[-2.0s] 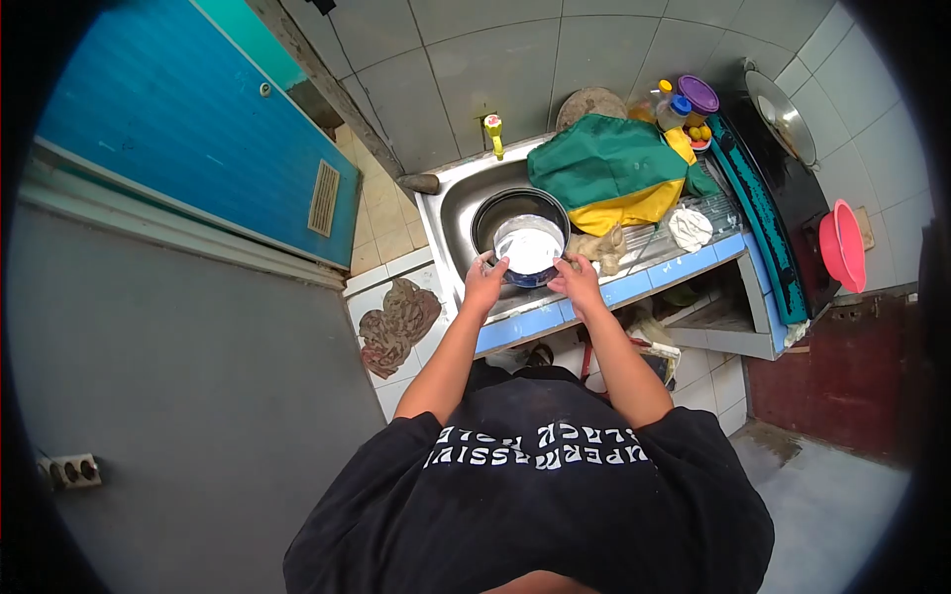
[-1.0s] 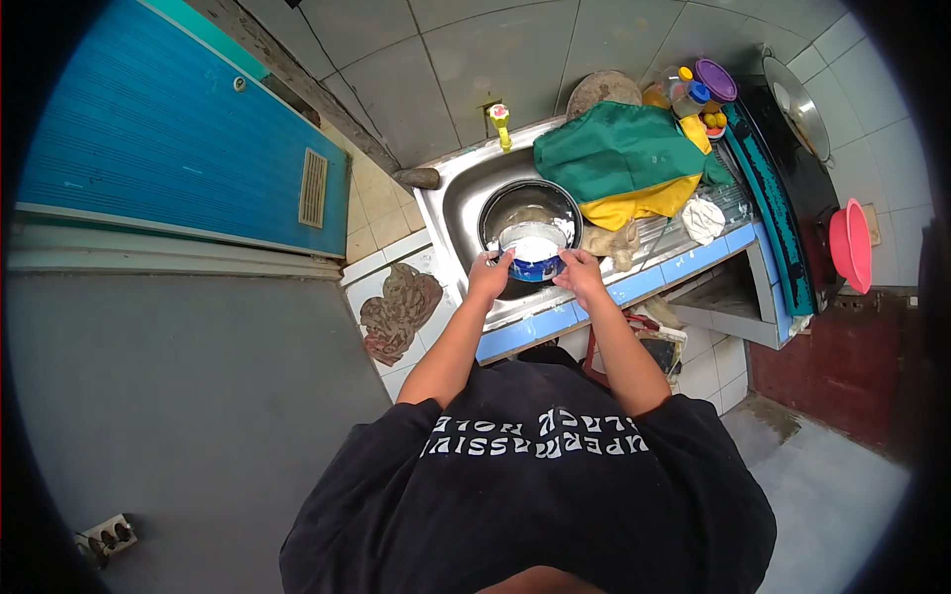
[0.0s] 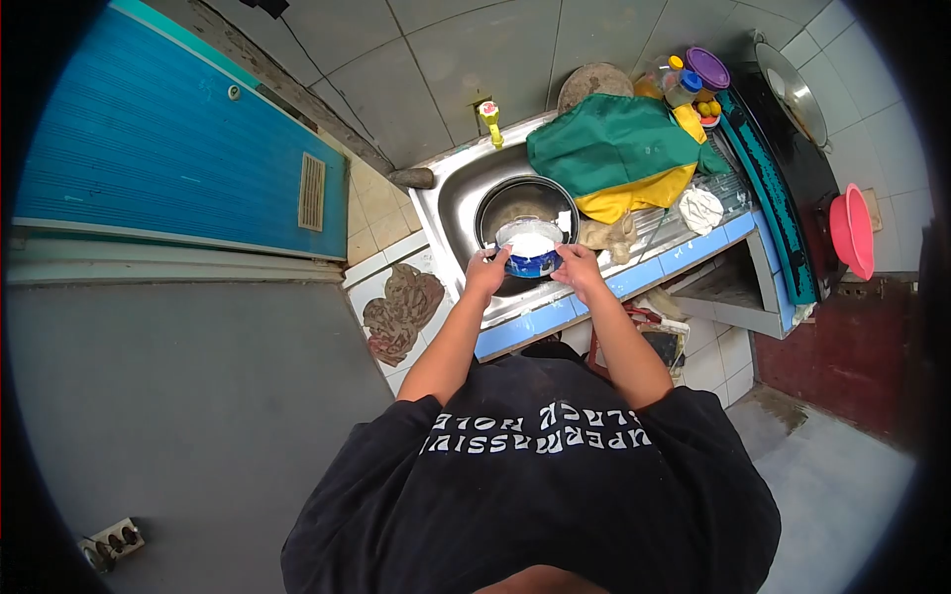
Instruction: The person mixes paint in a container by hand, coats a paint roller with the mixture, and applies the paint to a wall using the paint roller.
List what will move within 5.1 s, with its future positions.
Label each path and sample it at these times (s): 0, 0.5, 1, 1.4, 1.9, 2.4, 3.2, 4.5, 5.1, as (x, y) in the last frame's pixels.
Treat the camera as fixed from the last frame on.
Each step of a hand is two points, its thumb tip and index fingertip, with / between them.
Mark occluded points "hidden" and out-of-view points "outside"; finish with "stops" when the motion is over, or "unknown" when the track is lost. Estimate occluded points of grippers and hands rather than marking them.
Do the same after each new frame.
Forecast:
right hand: (555, 243)/(558, 250) (556, 243)/(558, 251) (557, 244)/(558, 252) (557, 244)/(558, 250) (558, 252)/(562, 252) (571, 261)/(578, 246) (567, 254)/(572, 249) (561, 244)/(563, 247) (561, 242)/(564, 246)

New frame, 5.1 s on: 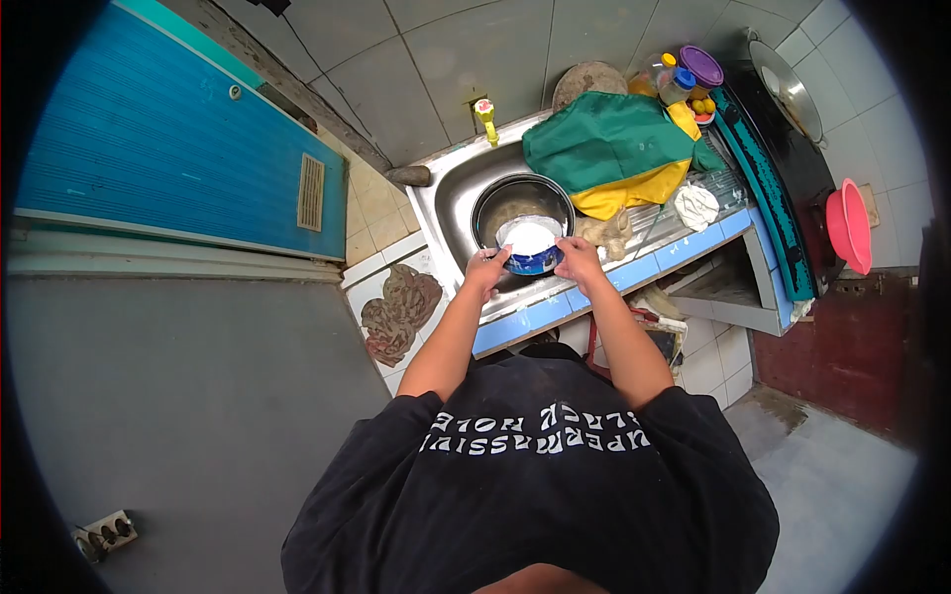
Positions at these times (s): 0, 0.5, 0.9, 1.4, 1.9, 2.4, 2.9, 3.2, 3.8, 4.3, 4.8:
small blue metal pot of white paint: (529, 245) (529, 244) (529, 243) (535, 247) (566, 275) (588, 363) (634, 415) (661, 426) (652, 393) (657, 364) (658, 365)
left hand: (511, 246)/(501, 256) (508, 244)/(505, 254) (509, 244)/(506, 255) (516, 261)/(498, 252) (548, 301)/(532, 279) (564, 379)/(555, 352) (610, 425)/(606, 400) (645, 432)/(641, 410) (636, 397)/(633, 379) (648, 366)/(646, 349) (644, 367)/(642, 352)
right hand: (556, 238)/(559, 242) (556, 236)/(559, 242) (556, 237)/(559, 242) (563, 256)/(566, 248) (596, 295)/(602, 275) (603, 389)/(614, 372) (638, 441)/(648, 428) (664, 448)/(675, 435) (656, 414)/(661, 406) (656, 382)/(660, 379) (666, 405)/(675, 403)

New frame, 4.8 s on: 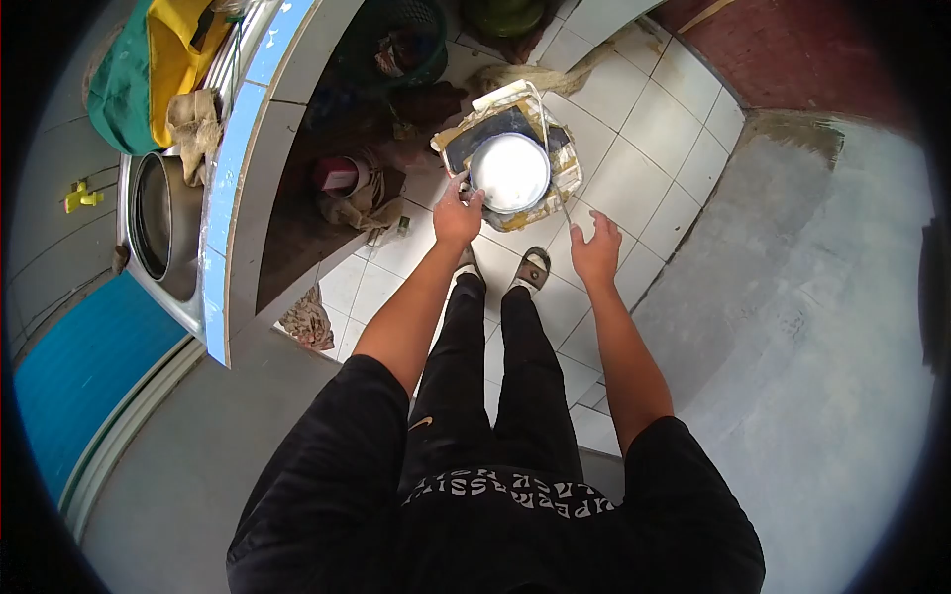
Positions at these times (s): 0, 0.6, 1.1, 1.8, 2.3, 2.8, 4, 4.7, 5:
long paint roller with orange handle: (565, 208) (578, 210) (594, 246) (580, 270) (585, 272) (584, 273) (593, 264) (594, 266) (566, 274)
right hand: (576, 225)/(594, 212) (585, 231)/(587, 229) (605, 288)/(602, 287) (602, 311)/(601, 306) (609, 316)/(607, 308) (615, 325)/(614, 315) (610, 314)/(609, 306) (609, 310)/(608, 305) (586, 316)/(585, 311)

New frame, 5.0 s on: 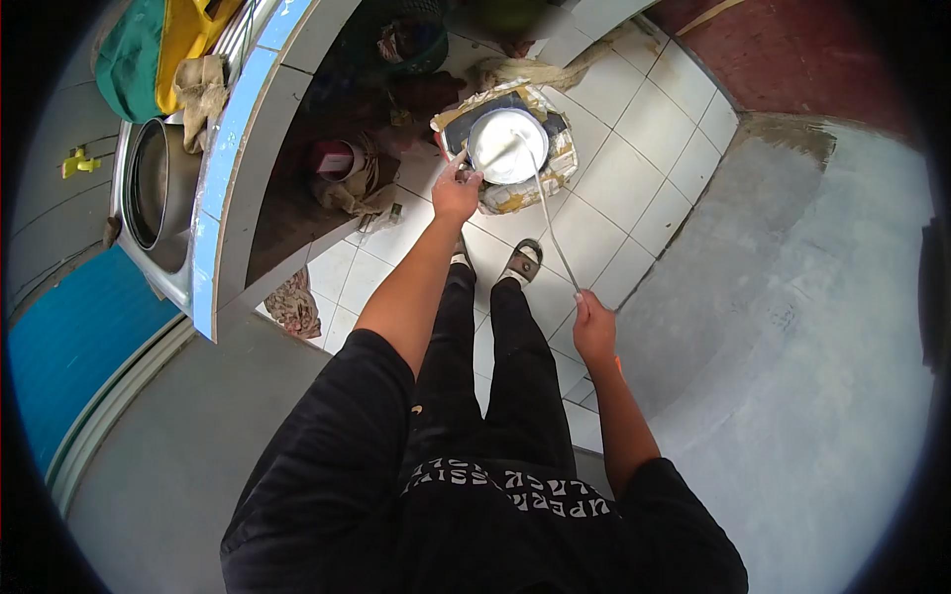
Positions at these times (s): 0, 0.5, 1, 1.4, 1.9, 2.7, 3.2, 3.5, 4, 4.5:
long paint roller with orange handle: (560, 254) (559, 252) (562, 250) (578, 238) (573, 248) (549, 233) (576, 238) (552, 262) (556, 233) (545, 213)
right hand: (580, 296)/(579, 292) (580, 295)/(579, 293) (582, 289)/(580, 288) (592, 278)/(593, 272) (591, 298)/(593, 292) (566, 273)/(565, 269) (588, 276)/(587, 271) (570, 299)/(569, 293) (575, 265)/(574, 261) (556, 236)/(555, 236)

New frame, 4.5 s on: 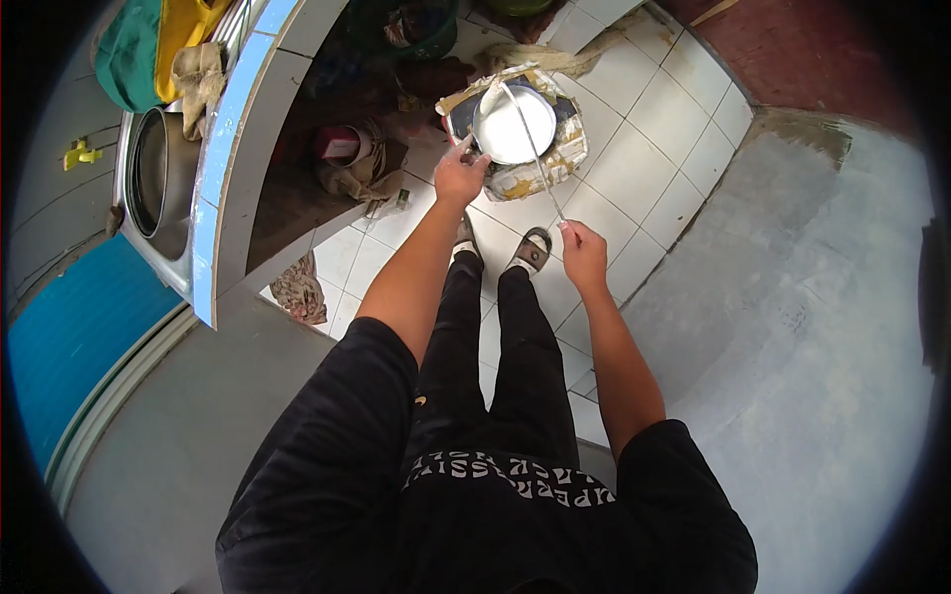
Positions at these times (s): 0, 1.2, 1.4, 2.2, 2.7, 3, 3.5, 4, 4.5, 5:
long paint roller with orange handle: (553, 200) (546, 197) (558, 223) (565, 200) (585, 224) (536, 209) (562, 199) (591, 234) (560, 241) (556, 204)
right hand: (564, 225)/(562, 225) (554, 218)/(560, 229) (565, 242)/(570, 253) (570, 220)/(575, 230) (591, 249)/(595, 259) (549, 232)/(556, 243) (571, 220)/(576, 229) (599, 257)/(603, 267) (568, 259)/(573, 265) (564, 220)/(570, 228)

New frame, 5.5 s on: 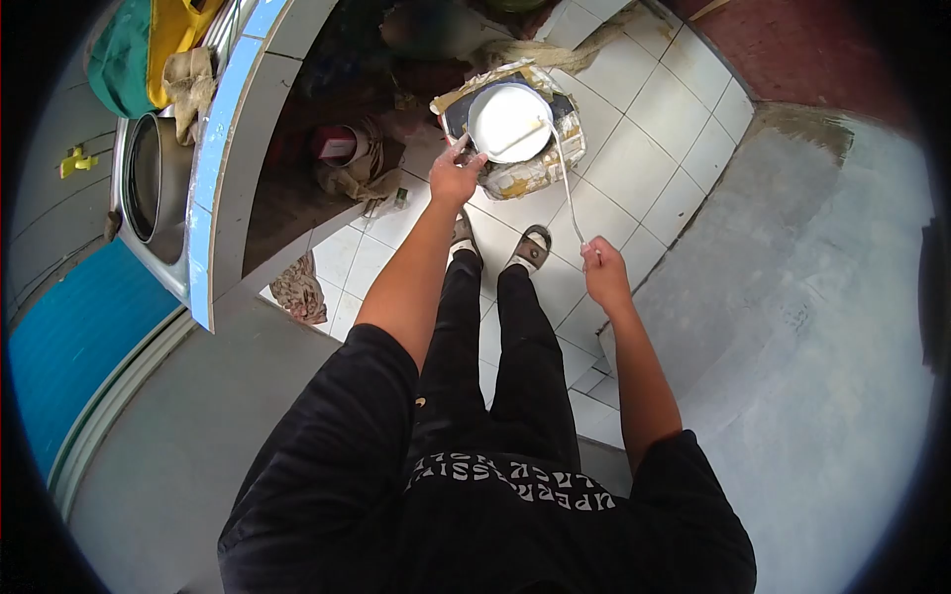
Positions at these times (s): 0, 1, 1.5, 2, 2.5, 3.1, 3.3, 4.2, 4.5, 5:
long paint roller with orange handle: (576, 229) (556, 229) (547, 222) (557, 246) (557, 251) (560, 265) (557, 268) stops
left hand: (486, 158)/(465, 137) (487, 158)/(467, 135) (512, 176)/(497, 188) (551, 193)/(535, 203) (544, 183)/(530, 197) (551, 204)/(540, 209) (553, 216)/(542, 221) (547, 220)/(537, 215) (545, 218)/(539, 210) (548, 224)/(532, 216)
right hand: (583, 247)/(589, 257) (562, 244)/(561, 252) (550, 234)/(546, 239) (558, 260)/(560, 248) (572, 327)/(574, 289) (572, 339)/(572, 307) (569, 346)/(572, 317) (555, 372)/(562, 347) stops

